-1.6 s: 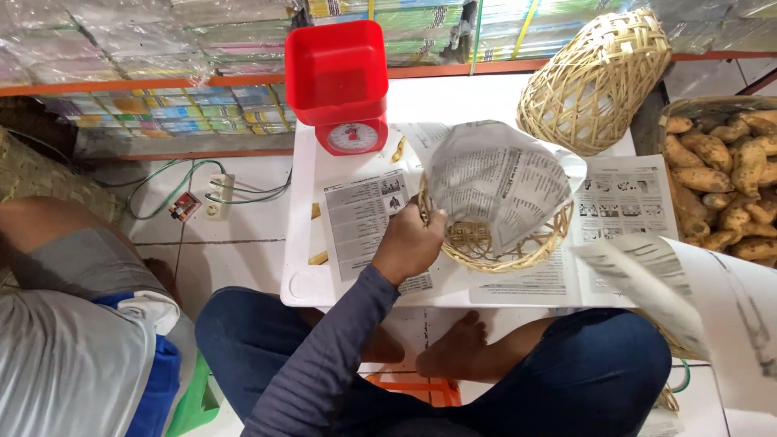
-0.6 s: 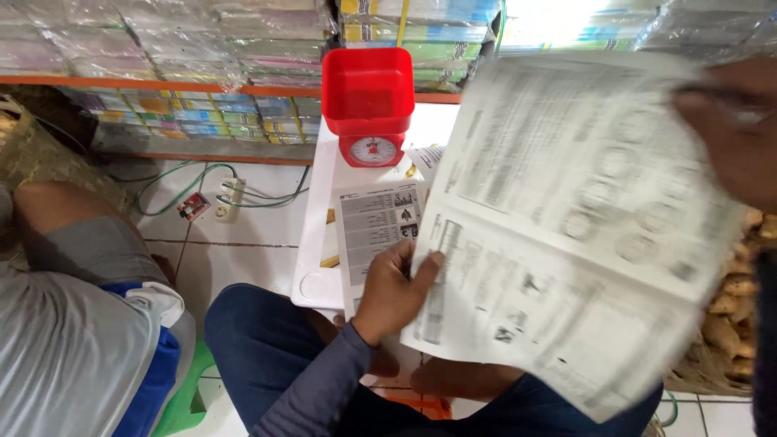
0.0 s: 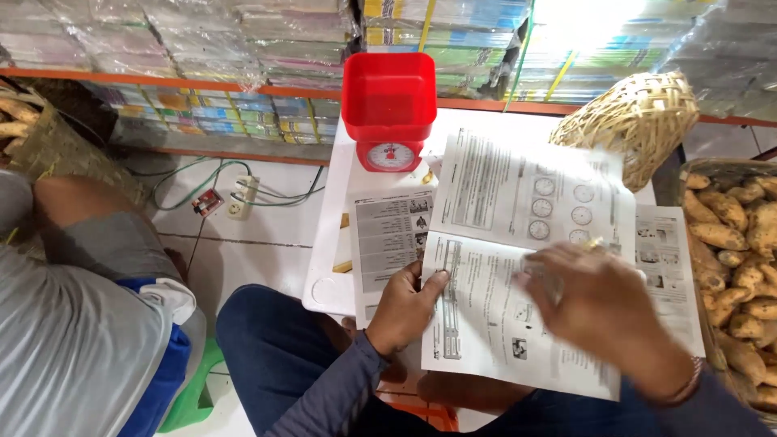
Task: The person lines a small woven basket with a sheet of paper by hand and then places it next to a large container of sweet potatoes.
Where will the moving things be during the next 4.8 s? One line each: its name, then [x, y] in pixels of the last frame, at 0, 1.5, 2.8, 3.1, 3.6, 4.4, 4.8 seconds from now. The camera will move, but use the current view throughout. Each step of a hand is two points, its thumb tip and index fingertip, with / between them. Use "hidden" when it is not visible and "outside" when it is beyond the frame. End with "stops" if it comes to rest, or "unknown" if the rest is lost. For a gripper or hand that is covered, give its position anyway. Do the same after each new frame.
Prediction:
printed paper sheet with clock drawings: [528, 255] [524, 241] [530, 240] [528, 241] [523, 247] [502, 255] [499, 252]
left hand: [445, 272]/[454, 266] [490, 312]/[476, 266] [451, 262]/[432, 245] [443, 245]/[424, 225] [458, 241]/[451, 234] [463, 239]/[444, 246] [475, 237]/[443, 230]
right hand: [521, 270]/[527, 251] [555, 243]/[572, 207] [603, 262]/[603, 248] [609, 266]/[599, 259] [593, 250]/[588, 262] [499, 265]/[490, 236] [497, 264]/[493, 239]

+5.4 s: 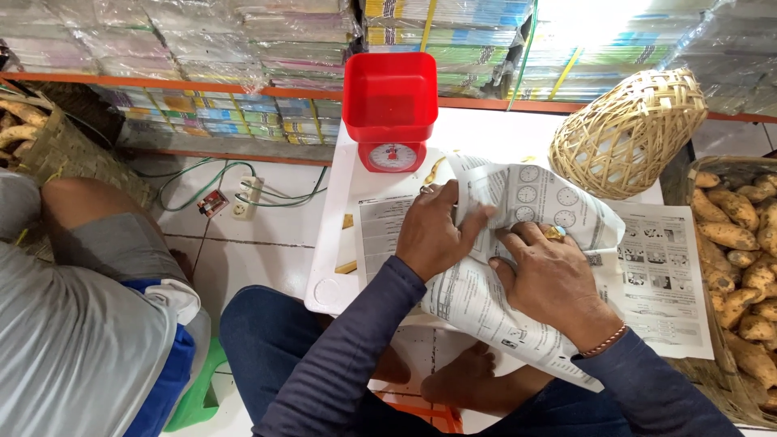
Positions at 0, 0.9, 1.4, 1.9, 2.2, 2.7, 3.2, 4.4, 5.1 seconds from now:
printed paper sheet with clock drawings: [492, 261] [503, 263] [498, 257] [502, 244] [503, 235] [546, 231] [515, 229] [530, 232] [529, 324]
text-printed paper basket liner: [459, 165] [459, 165] [461, 180] [465, 183] [466, 179] [467, 189] stops
left hand: [491, 214]/[464, 202] [479, 247]/[458, 206] [482, 240]/[447, 205] [470, 219]/[449, 189] [466, 215]/[451, 188] [529, 281]/[529, 275] [505, 299]/[485, 289] [516, 288]/[504, 271] [506, 276]/[493, 273]
right hand: [495, 265]/[499, 238] [509, 257]/[506, 234] [502, 256]/[505, 243] [496, 273]/[502, 271] [494, 273]/[495, 249] [496, 279]/[495, 261] [513, 274]/[509, 265] [501, 279]/[502, 263] [500, 271]/[500, 250]

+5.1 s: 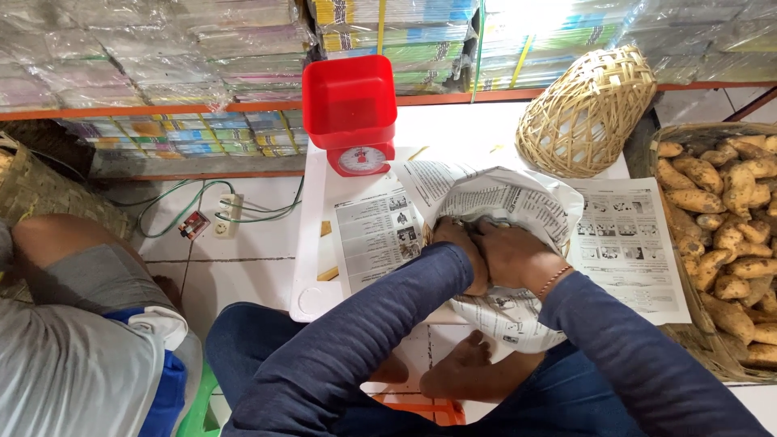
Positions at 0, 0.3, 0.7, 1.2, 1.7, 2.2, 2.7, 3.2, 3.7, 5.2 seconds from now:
printed paper sheet with clock drawings: [510, 310] [519, 261] [539, 260] [538, 259] [513, 251] [520, 246] [523, 225] [518, 235] [529, 231] [535, 221]
small woven bamboo basket: [486, 240] [489, 243] [494, 238] [494, 237] [496, 230] [499, 223] [486, 234] stops
text-printed paper basket liner: [437, 183] [437, 183] [479, 190] [479, 187] [481, 174] [488, 169] [466, 185] [466, 189] [472, 187] [472, 183]
left hand: [482, 264]/[471, 263] [478, 255]/[480, 248] [501, 269]/[520, 241] [503, 269]/[497, 271] [434, 254]/[448, 257] [480, 275]/[472, 266] [448, 313]/[465, 270] [457, 268]/[451, 267] [451, 272]/[447, 275] [443, 274]/[445, 277]
right hand: [477, 260]/[477, 240] [530, 221]/[541, 214] [558, 215]/[557, 196] [560, 216]/[560, 194] [555, 218]/[565, 178] [570, 201]/[564, 171] [499, 257]/[484, 259] [479, 292]/[490, 295] [478, 280]/[489, 290] [473, 250]/[479, 243]

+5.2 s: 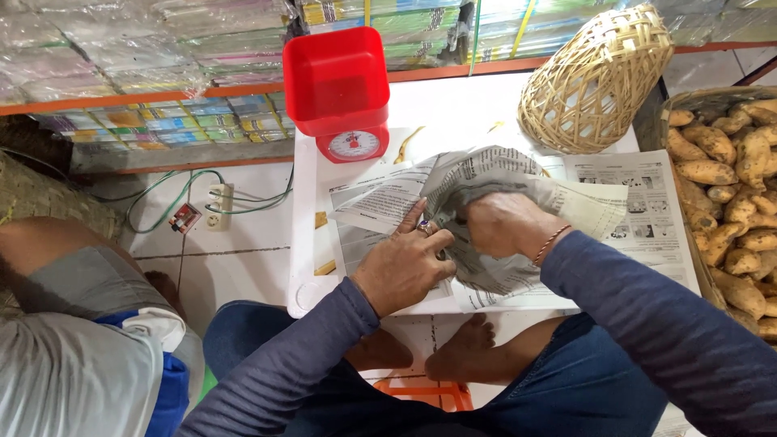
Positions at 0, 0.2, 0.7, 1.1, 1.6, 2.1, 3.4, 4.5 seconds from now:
printed paper sheet with clock drawings: [540, 204] [540, 207] [561, 207] [502, 232] [500, 245] [503, 253] stops
text-printed paper basket liner: [474, 168] [473, 168] [467, 171] [465, 173] [475, 179] [479, 180] [476, 180] [481, 185]
left hand: [445, 266]/[448, 270] [445, 267]/[446, 270] [440, 261]/[444, 259] [398, 217]/[368, 178] [417, 221]/[393, 180] [375, 208]/[380, 242] [385, 193]/[380, 204] [430, 182]/[439, 170]
right hand: [475, 237]/[481, 228] [472, 240]/[475, 236] [455, 247]/[474, 254] [578, 243]/[605, 230] [601, 192]/[605, 184] [546, 176]/[537, 145] [549, 171]/[538, 156] [510, 182]/[521, 180]

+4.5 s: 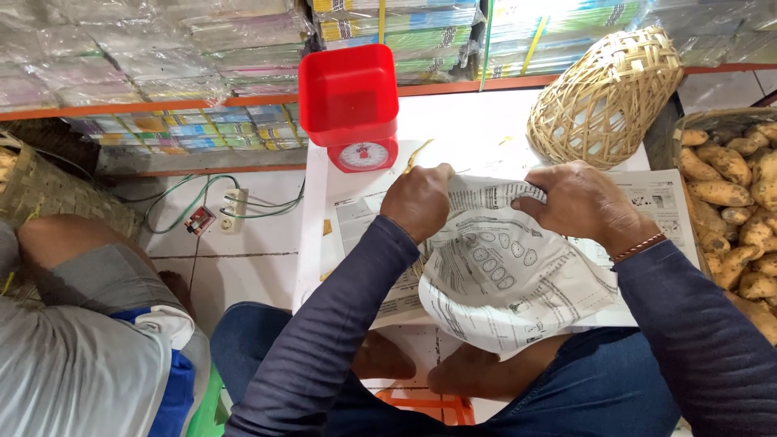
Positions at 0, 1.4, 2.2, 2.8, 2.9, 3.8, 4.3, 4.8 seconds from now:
printed paper sheet with clock drawings: [504, 267] [508, 260] [501, 250] [506, 252] [507, 250] [495, 241] [493, 240] [488, 238]
small woven bamboo basket: [488, 249] [484, 241] [474, 240] [484, 240] [481, 238] [482, 237] stops
text-printed paper basket liner: [486, 197] [478, 191] [468, 191] [462, 180] stops
left hand: [436, 192]/[445, 181] [448, 300]/[441, 295] [403, 220]/[392, 252] [417, 249]/[402, 280] [426, 256]/[404, 286] [414, 242]/[401, 274] [456, 308]/[455, 276] [443, 276]/[436, 280]
right hand: [515, 194]/[526, 193] [550, 216]/[596, 243] [426, 311]/[437, 283] [435, 300]/[436, 278] [441, 297]/[438, 276] [471, 315]/[480, 302] [486, 304]/[493, 294] [523, 307]/[519, 252]

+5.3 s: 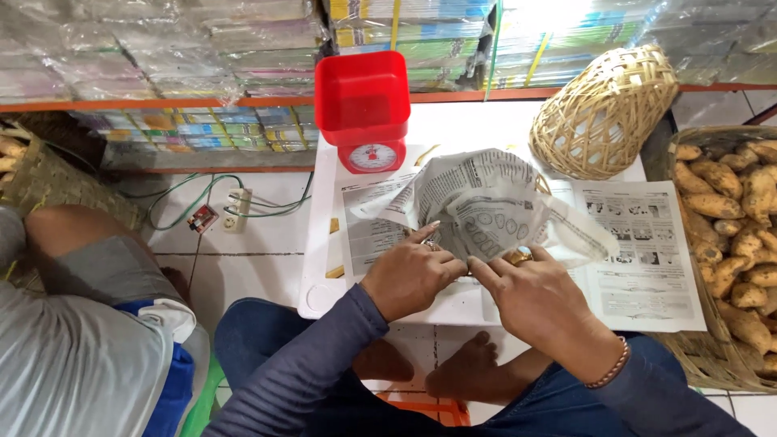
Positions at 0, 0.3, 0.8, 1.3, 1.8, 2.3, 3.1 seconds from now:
left hand: [455, 277]/[450, 277] [473, 298]/[464, 270] [483, 304]/[480, 261] [464, 274]/[486, 275] [484, 288]/[474, 277] [476, 277]/[475, 273] [470, 264]/[474, 268]
right hand: [493, 285]/[477, 267] [496, 281]/[489, 280] [524, 288]/[515, 259] [563, 268]/[564, 209] [560, 247]/[566, 207] [536, 281]/[511, 245] [497, 270]/[481, 261]

